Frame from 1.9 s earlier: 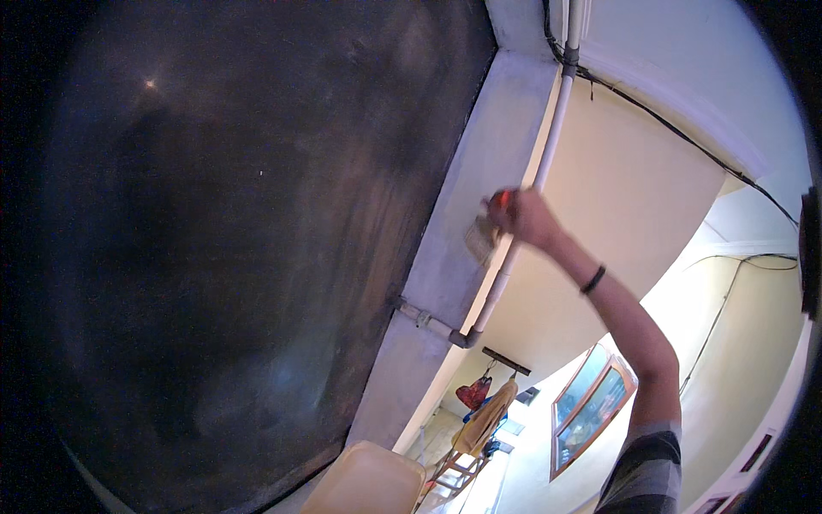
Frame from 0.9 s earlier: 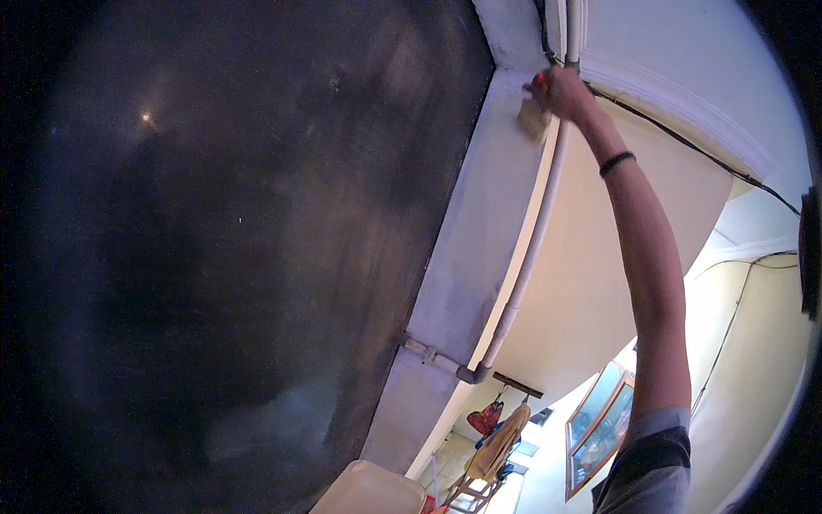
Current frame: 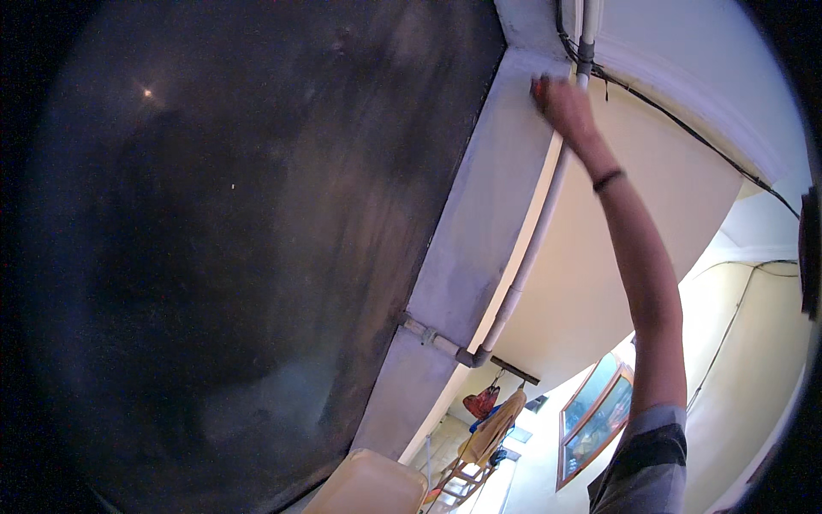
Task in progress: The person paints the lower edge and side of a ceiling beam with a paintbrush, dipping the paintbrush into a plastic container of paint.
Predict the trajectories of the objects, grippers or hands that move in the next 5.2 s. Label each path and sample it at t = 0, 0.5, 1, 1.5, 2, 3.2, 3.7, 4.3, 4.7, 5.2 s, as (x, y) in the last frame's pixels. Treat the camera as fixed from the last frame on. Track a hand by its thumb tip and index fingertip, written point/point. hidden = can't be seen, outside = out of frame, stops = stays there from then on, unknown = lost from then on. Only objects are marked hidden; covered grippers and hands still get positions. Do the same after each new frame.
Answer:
paintbrush with orange-tipped handle: (541, 90) (492, 392) (436, 495) outside outside outside outside outside outside outside
yellowish plastic paint container: (367, 488) (355, 495) outside outside outside outside outside outside outside outside
right hand: (529, 86)/(540, 91) (530, 381)/(513, 387) (489, 465)/(456, 485) (494, 490)/(470, 511) outside outside outside outside outside (454, 488)/(439, 498)

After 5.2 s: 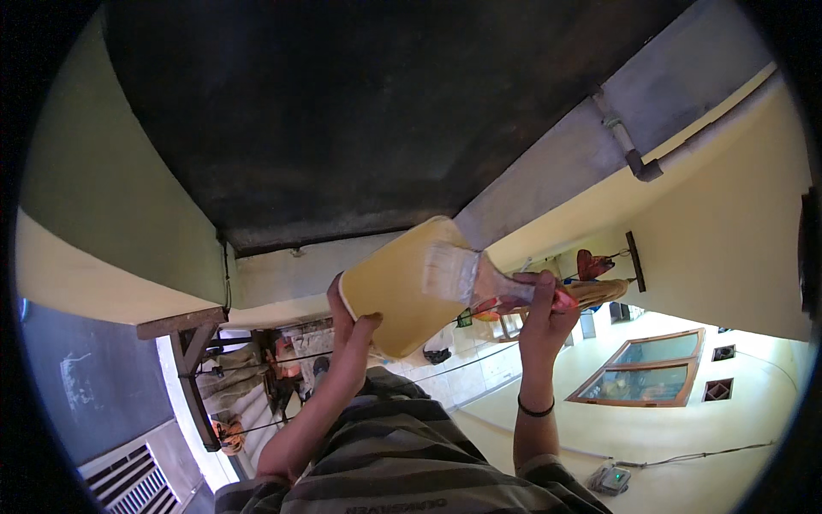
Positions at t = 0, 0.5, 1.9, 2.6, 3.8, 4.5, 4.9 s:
paintbrush with orange-tipped handle: (491, 283) (555, 236) (668, 82) (729, 54) (654, 91) (659, 76) (692, 26)
yellowish plastic paint container: (405, 287) (486, 228) (436, 280) (442, 282) (424, 257) (424, 278) (420, 279)
left hand: (376, 318)/(354, 278) (462, 245)/(432, 205) (409, 304)/(384, 260) (404, 304)/(385, 259) (386, 281)/(363, 244) (381, 300)/(361, 258) (380, 304)/(361, 258)
right hand: (549, 275)/(524, 278) (604, 248)/(583, 243) (666, 59)/(681, 80) (706, 61)/(707, 55) (660, 93)/(667, 92) (666, 47)/(676, 66) (694, 46)/(693, 40)

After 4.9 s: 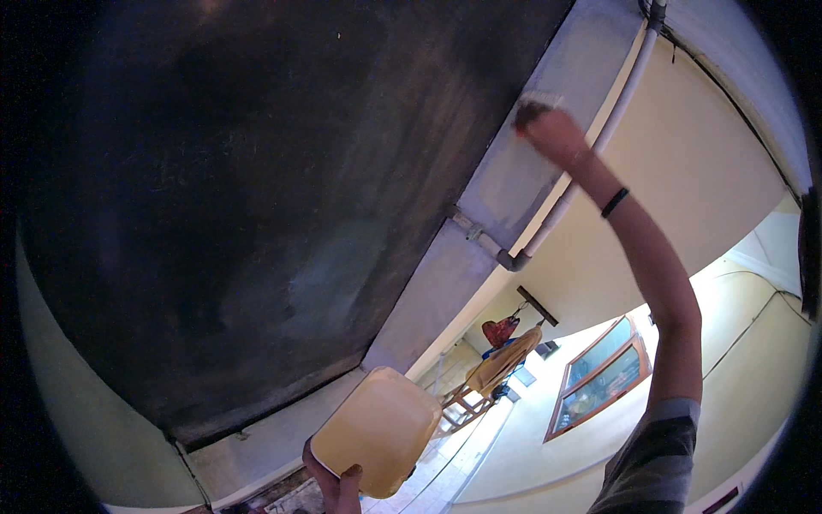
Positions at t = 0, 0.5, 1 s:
paintbrush with orange-tipped handle: (533, 112) (476, 212) (537, 135)
right hand: (537, 131)/(535, 125) (486, 226)/(487, 221) (543, 108)/(553, 127)

